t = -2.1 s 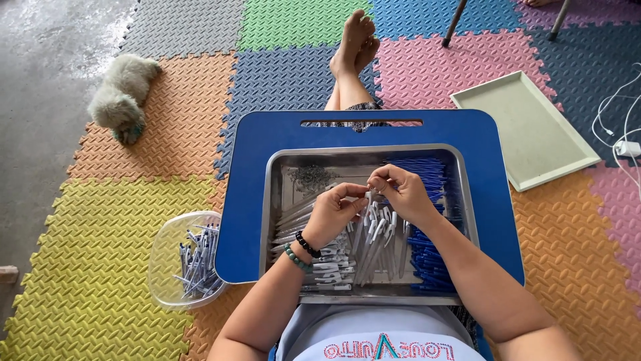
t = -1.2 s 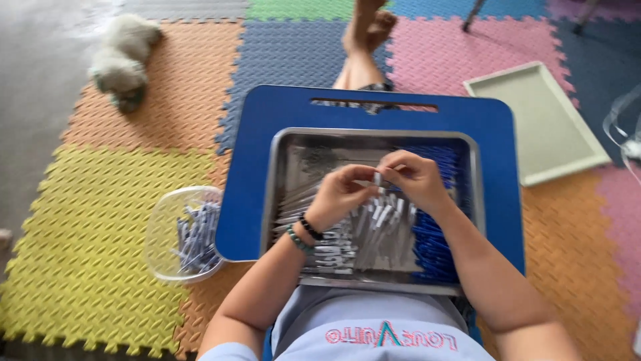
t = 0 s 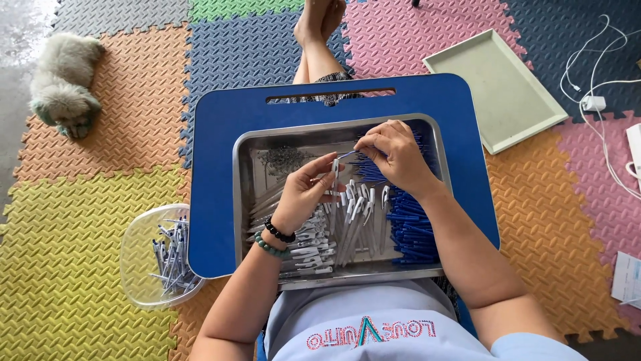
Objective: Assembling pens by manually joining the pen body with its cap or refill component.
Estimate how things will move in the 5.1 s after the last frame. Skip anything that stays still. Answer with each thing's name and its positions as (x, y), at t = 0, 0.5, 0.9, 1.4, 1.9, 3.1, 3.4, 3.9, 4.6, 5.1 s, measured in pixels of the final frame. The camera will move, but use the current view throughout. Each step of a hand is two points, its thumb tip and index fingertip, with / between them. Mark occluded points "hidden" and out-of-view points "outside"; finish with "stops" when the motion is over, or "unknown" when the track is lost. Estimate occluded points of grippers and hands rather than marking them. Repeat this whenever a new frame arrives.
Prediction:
clear pen barrel with white clip: (335, 183) (334, 183) (300, 163) (321, 171) (332, 179) (339, 189) (341, 190) (339, 175) (344, 172) (344, 173)
thin blue ink refill: (348, 153) (336, 177) (304, 169) hidden hidden hidden hidden hidden hidden hidden
blue pen plunger: hidden hidden hidden hidden hidden (348, 155) (348, 157) (356, 135) (361, 140) (363, 138)
left hand: (331, 173)/(333, 152) (333, 177)/(335, 153) (284, 151)/(277, 124) (317, 160)/(313, 135) (328, 168)/(328, 146) (339, 179)/(342, 157) (340, 180)/(345, 161) (338, 183)/(339, 156) (339, 184)/(342, 169) (338, 183)/(342, 167)
right hand: (361, 148)/(356, 146) (348, 162)/(335, 153) (360, 153)/(357, 150) (418, 204)/(421, 197) (414, 202)/(415, 192) (355, 138)/(351, 128) (350, 145)/(348, 138) (354, 141)/(359, 126) (367, 129)/(362, 125) (374, 127)/(367, 123)

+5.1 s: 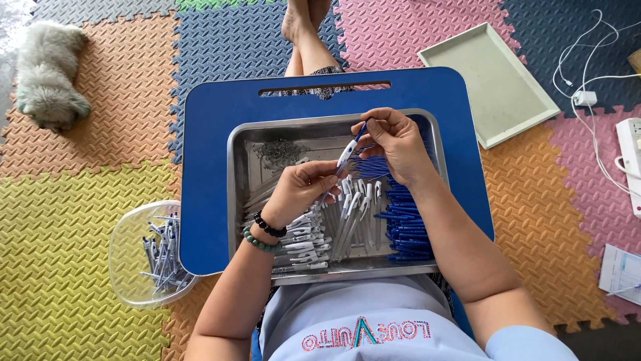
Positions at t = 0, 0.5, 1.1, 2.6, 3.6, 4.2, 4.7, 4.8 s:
left hand: (333, 179)/(338, 162) (331, 177)/(336, 161) (331, 177)/(335, 163) (351, 208)/(350, 189) (347, 185)/(350, 168) (343, 176)/(349, 158) (336, 174)/(340, 152) (338, 174)/(343, 152)
right hand: (370, 121)/(364, 117) (361, 126)/(355, 128) (355, 137)/(351, 143) (369, 147)/(369, 140) (353, 163)/(356, 155) (385, 168)/(387, 164) (372, 154)/(373, 151) (365, 149)/(365, 149)

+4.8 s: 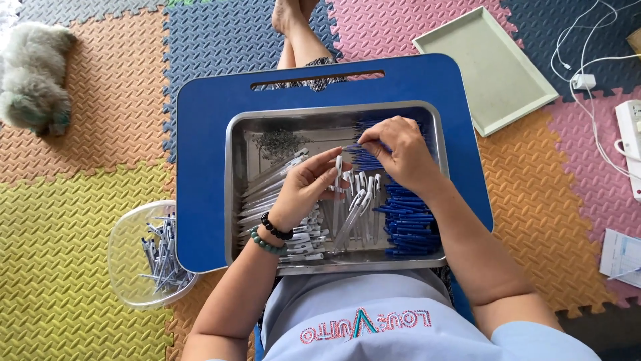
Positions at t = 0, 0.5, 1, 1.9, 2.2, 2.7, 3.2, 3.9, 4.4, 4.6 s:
clear pen barrel with white clip: (339, 183) (339, 193) (341, 191) (339, 188) (340, 189) (338, 187) (338, 171) (339, 171) (340, 171) (291, 144)
thin blue ink refill: (354, 146) (367, 147) hidden hidden hidden hidden hidden hidden hidden hidden
blue pen plunger: hidden hidden hidden (351, 151) (347, 146) (343, 150) (353, 135) hidden hidden hidden
left hand: (333, 170)/(338, 147) (339, 178)/(347, 156) (335, 173)/(343, 143) (338, 177)/(340, 149) (338, 179)/(342, 153) (336, 175)/(336, 153) (338, 184)/(342, 165) (338, 184)/(341, 167) (336, 186)/(342, 168) (289, 168)/(287, 146)
right hand: (360, 144)/(361, 143) (360, 150)/(354, 148) (391, 167)/(396, 162) (359, 148)/(358, 145) (347, 145)/(344, 130) (342, 149)/(341, 139) (359, 123)/(353, 123) (355, 133)/(353, 140) (356, 137)/(348, 139) (350, 137)/(343, 130)

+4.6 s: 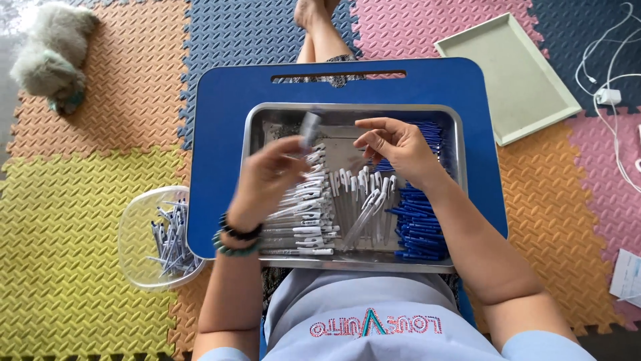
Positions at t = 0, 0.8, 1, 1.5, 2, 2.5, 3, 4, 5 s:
clear pen barrel with white clip: hidden hidden hidden (359, 184) (356, 171) (355, 175) (348, 168) (344, 170) (354, 183)
thin blue ink refill: hidden hidden hidden hidden hidden hidden hidden (370, 140) (359, 173)
left hand: (302, 162)/(301, 141) (256, 183)/(259, 168) (363, 215)/(363, 200) (353, 196)/(362, 163) (353, 185)/(353, 147) (355, 181)/(356, 152) (347, 172)/(348, 132) (345, 168)/(347, 136) (354, 177)/(361, 147)
right hand: (365, 135)/(357, 127) (343, 145)/(348, 142) (361, 142)/(352, 134) (365, 134)/(362, 124) (360, 140)/(364, 132) (360, 149)/(361, 147) (399, 155)/(397, 151) (380, 156)/(372, 141) (374, 141)/(369, 133)

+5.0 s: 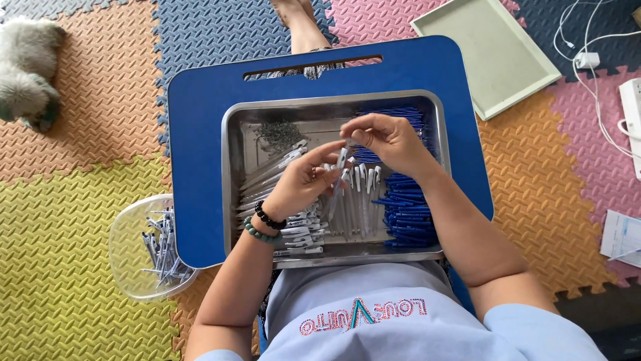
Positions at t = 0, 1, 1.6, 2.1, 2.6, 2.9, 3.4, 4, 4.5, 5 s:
clear pen barrel with white clip: (338, 176) (334, 173) (336, 175) (337, 176) (334, 174) (334, 174) (333, 173) (339, 161) stops
blue pen plunger: hidden hidden (340, 132) (346, 134) (345, 131) (345, 133) (344, 130) (353, 121) hidden hidden
left hand: (336, 171)/(342, 140) (332, 167)/(333, 133) (334, 169)/(337, 140) (335, 168)/(340, 147) (331, 166)/(338, 147) (332, 168)/(337, 149) (331, 165)/(336, 147) (334, 172)/(338, 153) stops
right hand: (353, 132)/(347, 125) (387, 150)/(388, 146) (338, 127)/(338, 113) (347, 127)/(347, 118) (347, 123)/(344, 115) (347, 126)/(342, 121) (347, 122)/(342, 118) (354, 114)/(353, 105) (354, 117)/(349, 121) (355, 120)/(349, 125)

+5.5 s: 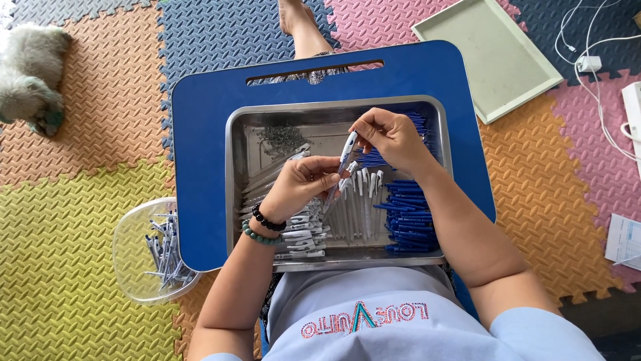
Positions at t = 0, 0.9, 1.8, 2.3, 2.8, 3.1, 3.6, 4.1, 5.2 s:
clear pen barrel with white clip: (343, 165) (140, 200) hidden hidden hidden hidden hidden hidden hidden
clear pen barrel with white clip: hidden hidden hidden hidden (349, 170) (353, 165) (353, 167) (356, 174) (340, 161)
left hand: (335, 176)/(339, 160) (153, 214)/(141, 203) (256, 172)/(257, 159) (347, 191)/(343, 173) (346, 186)/(345, 171) (352, 179)/(351, 157) (352, 179)/(351, 157) (353, 184)/(357, 160) (337, 169)/(337, 143)
right hand: (356, 123)/(354, 134) (353, 135)/(351, 136) (320, 141)/(322, 136) (320, 128)/(322, 125) (336, 125)/(339, 122) (358, 119)/(364, 121) (356, 141)/(359, 139) (363, 149)/(360, 150) (390, 155)/(392, 149)

